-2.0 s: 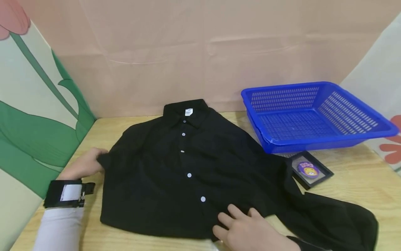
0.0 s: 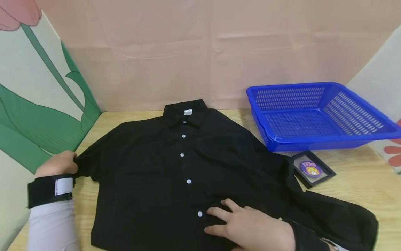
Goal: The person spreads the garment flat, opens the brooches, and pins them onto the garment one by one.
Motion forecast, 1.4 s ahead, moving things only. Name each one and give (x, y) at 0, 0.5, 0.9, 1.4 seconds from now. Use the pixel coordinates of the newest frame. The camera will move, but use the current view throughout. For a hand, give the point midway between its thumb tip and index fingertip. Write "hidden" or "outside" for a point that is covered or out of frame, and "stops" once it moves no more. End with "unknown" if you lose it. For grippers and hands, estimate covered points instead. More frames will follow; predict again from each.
right hand: (227, 243) (227, 213) (227, 133) (215, 110)

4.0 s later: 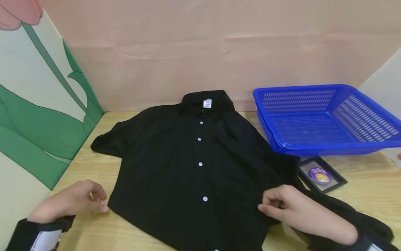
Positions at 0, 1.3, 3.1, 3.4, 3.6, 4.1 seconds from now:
left hand: (118, 202) (128, 157) (152, 206) (112, 161) (114, 155) (119, 152)

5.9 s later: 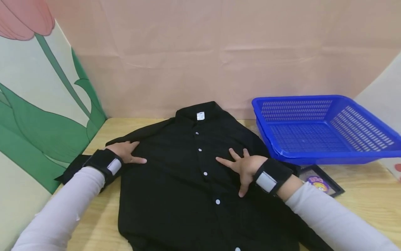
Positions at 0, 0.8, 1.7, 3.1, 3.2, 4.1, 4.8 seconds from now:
black button-up shirt: (204, 176) (204, 175) (204, 176) (207, 183) stops
right hand: (236, 173) (218, 134) (222, 133) (328, 173) (330, 176) (340, 236) (336, 188)

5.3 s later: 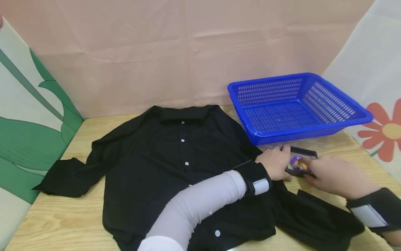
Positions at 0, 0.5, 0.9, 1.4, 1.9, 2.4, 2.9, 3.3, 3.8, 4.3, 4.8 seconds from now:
round purple cartoon brooch: (299, 163) (295, 162) hidden hidden hidden hidden (311, 154) (308, 159) (303, 169) stops
black frame display box: (300, 162) (298, 166) (296, 168) (297, 171) (296, 169) (303, 167) (303, 167) (304, 166) (306, 166) (310, 168) (309, 170)
left hand: (301, 165) (301, 163) (307, 155) (305, 161) (304, 162) (305, 157) (310, 150) (311, 149) (312, 149) (315, 150) (324, 147)
right hand: (313, 171) (306, 169) (303, 175) (308, 174) (306, 174) (314, 162) (327, 152) (328, 149) (343, 139) (323, 166) (315, 171)

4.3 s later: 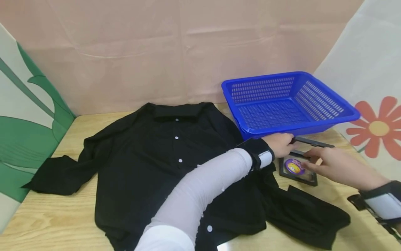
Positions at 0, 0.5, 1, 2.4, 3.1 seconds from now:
round purple cartoon brooch: (294, 167) (294, 167) (304, 174) (280, 147) (231, 120)
black frame display box: (300, 165) (299, 166) (299, 169) (295, 172) (295, 172)
left hand: (305, 147) (313, 144) (309, 150) (286, 143) (233, 114)
right hand: (312, 162) (304, 167) (320, 176) (298, 147) (246, 119)

